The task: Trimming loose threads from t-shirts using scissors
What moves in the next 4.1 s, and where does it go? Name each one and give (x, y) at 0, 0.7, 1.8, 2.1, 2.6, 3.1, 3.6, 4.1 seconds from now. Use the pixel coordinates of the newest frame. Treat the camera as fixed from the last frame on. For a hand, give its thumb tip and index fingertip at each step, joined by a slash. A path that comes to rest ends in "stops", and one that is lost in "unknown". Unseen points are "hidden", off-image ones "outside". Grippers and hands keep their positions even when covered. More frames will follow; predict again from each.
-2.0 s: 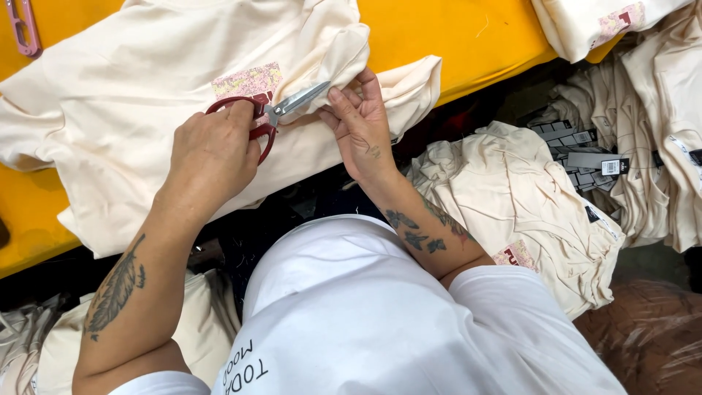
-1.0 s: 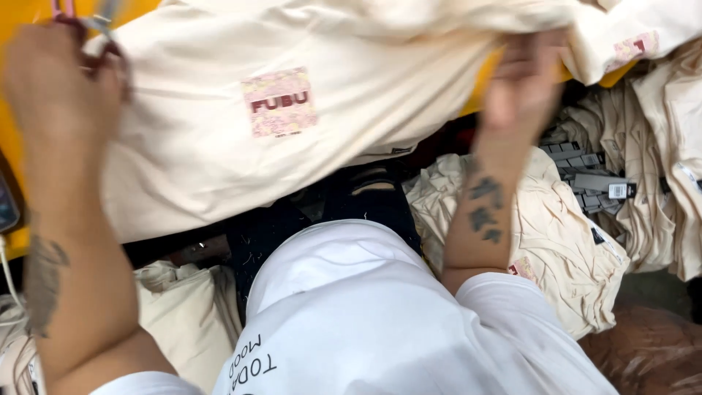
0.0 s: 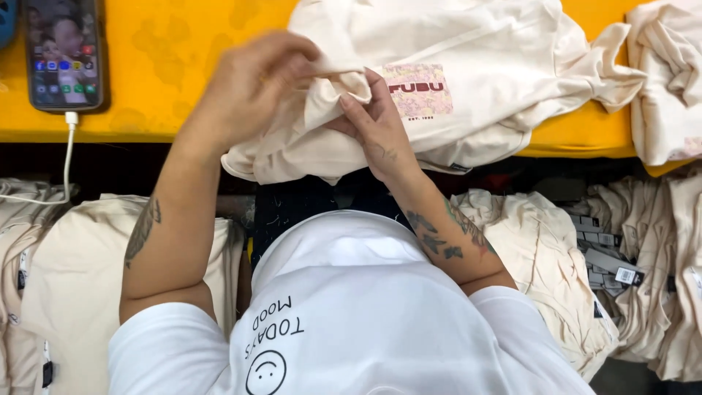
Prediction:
cream FUBU t-shirt: (422, 88) (436, 100) (449, 103) (448, 105) (447, 106) (443, 107) (436, 101) (432, 100)
left hand: (303, 62)/(315, 56) (346, 67)/outside (323, 96)/(334, 77) (392, 134)/(386, 104) (332, 99)/(332, 89) (355, 171)/(358, 165) (330, 156)/(339, 138) (298, 95)/(294, 62)
right hand: (346, 98)/(351, 71) (346, 143)/(345, 137) (474, 82)/(468, 65) (402, 125)/(393, 134) (401, 156)/(407, 158) (390, 168)/(415, 152) (363, 159)/(384, 152) (452, 78)/(414, 68)

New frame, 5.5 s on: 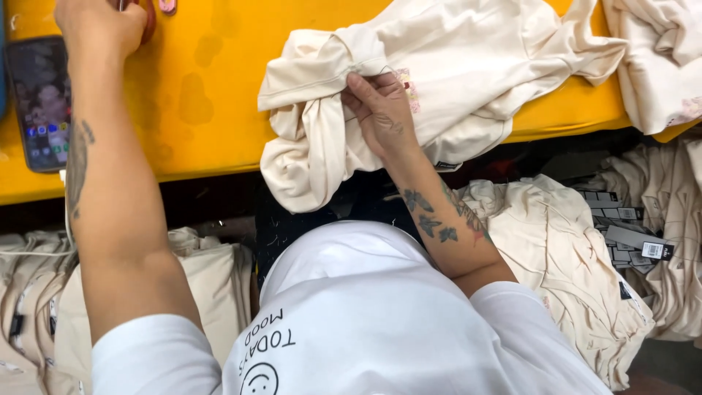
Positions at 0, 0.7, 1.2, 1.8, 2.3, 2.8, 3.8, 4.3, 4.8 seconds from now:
cream FUBU t-shirt: (422, 88) (432, 86) (429, 85) (421, 83) (424, 84) (422, 86) (420, 89) (404, 97) (366, 87)
red-handled scissors: hidden (294, 75) (300, 72) (295, 78) (287, 80) (291, 84) (291, 79) (162, 35) (125, 66)
right hand: (352, 79)/(352, 68) (359, 74)/(364, 55) (350, 80)/(357, 61) (348, 77)/(355, 55) (352, 76)/(357, 54) (355, 76)/(358, 53) (351, 78)/(357, 54) (377, 94)/(366, 95) unknown

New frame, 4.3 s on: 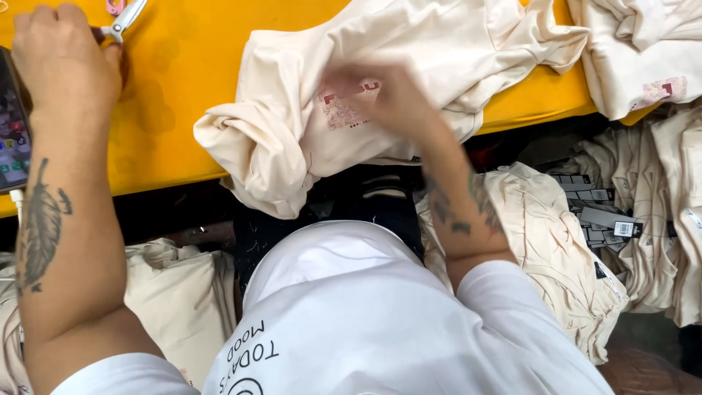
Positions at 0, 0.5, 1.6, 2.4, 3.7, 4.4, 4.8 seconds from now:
cream FUBU t-shirt: (367, 93) (327, 84) (333, 98) stops
red-handled scissors: (107, 37) (60, 66) stops
left hand: (124, 43)/(78, 21) (224, 52)/(233, 41) outside outside outside outside outside

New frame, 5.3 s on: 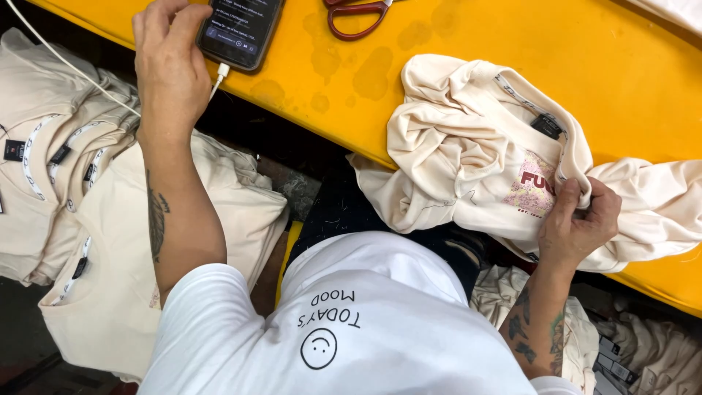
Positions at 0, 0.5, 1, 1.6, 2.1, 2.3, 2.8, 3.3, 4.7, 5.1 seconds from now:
left hand: (181, 44)/(206, 8) (190, 34)/outside (190, 37)/outside (189, 42)/outside (190, 40)/outside stops

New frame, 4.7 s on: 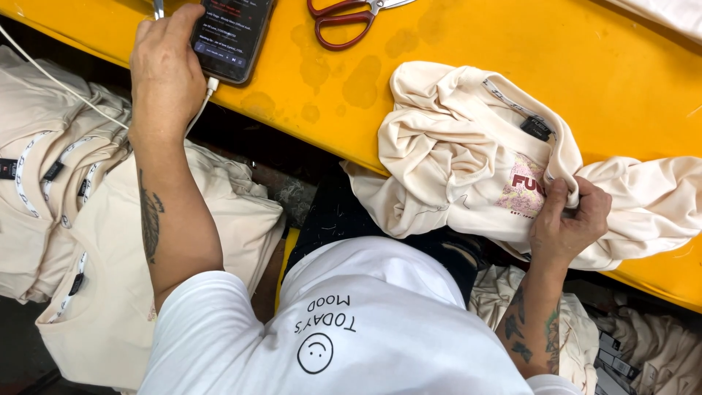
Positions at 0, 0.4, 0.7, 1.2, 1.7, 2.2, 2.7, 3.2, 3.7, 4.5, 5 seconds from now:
cream FUBU t-shirt: (508, 165) (508, 164) (508, 165) (510, 165) (517, 177) (525, 194) (533, 189) (533, 193) (530, 198) (522, 205) (523, 192)
left hand: (176, 49)/(199, 7) (176, 48)/(201, 7) (176, 47)/(202, 7) (176, 45)/outside (466, 160)/(477, 142) (515, 127)/(546, 95) (497, 41)/(511, 39) (453, 42)/outside (465, 59)/(482, 10) (447, 74)/(456, 59) (503, 69)/(505, 59)
right hand: (565, 181)/(569, 181) (564, 182)/(569, 180) (564, 181)/(568, 180) (566, 181)/(569, 181) (603, 213)/(603, 207) (590, 236)/(609, 227) (611, 234)/(624, 219) (629, 231)/(610, 211) (654, 221)/(631, 220) (625, 223)/(600, 233) (568, 211)/(555, 196)

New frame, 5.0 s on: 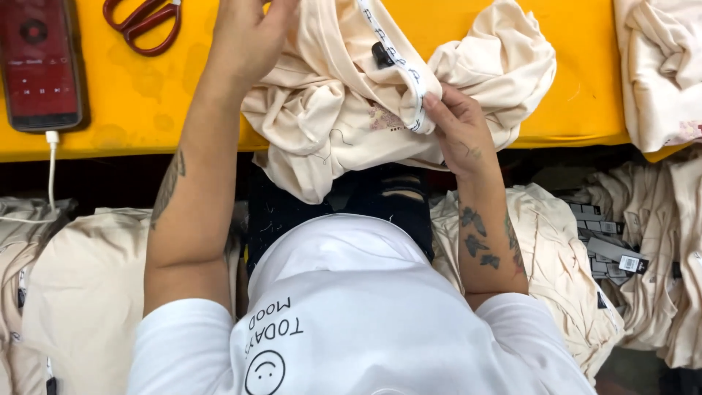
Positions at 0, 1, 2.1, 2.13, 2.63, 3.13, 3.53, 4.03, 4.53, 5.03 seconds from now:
cream FUBU t-shirt: (373, 99) (396, 80) (397, 80) (397, 81) (377, 93) (377, 96) (387, 95) (396, 80) stops
left hand: outside (396, 91)/(395, 92) (379, 95)/(380, 100) (378, 96)/(379, 99) outside outside (314, 40)/(316, 2) (391, 108)/(396, 76) stops
right hand: (426, 97)/(414, 90) (402, 99)/(397, 99) (392, 102)/(386, 100) (392, 102)/(385, 100) (393, 105)/(387, 105) (401, 104)/(393, 103) (414, 99)/(406, 88) stops

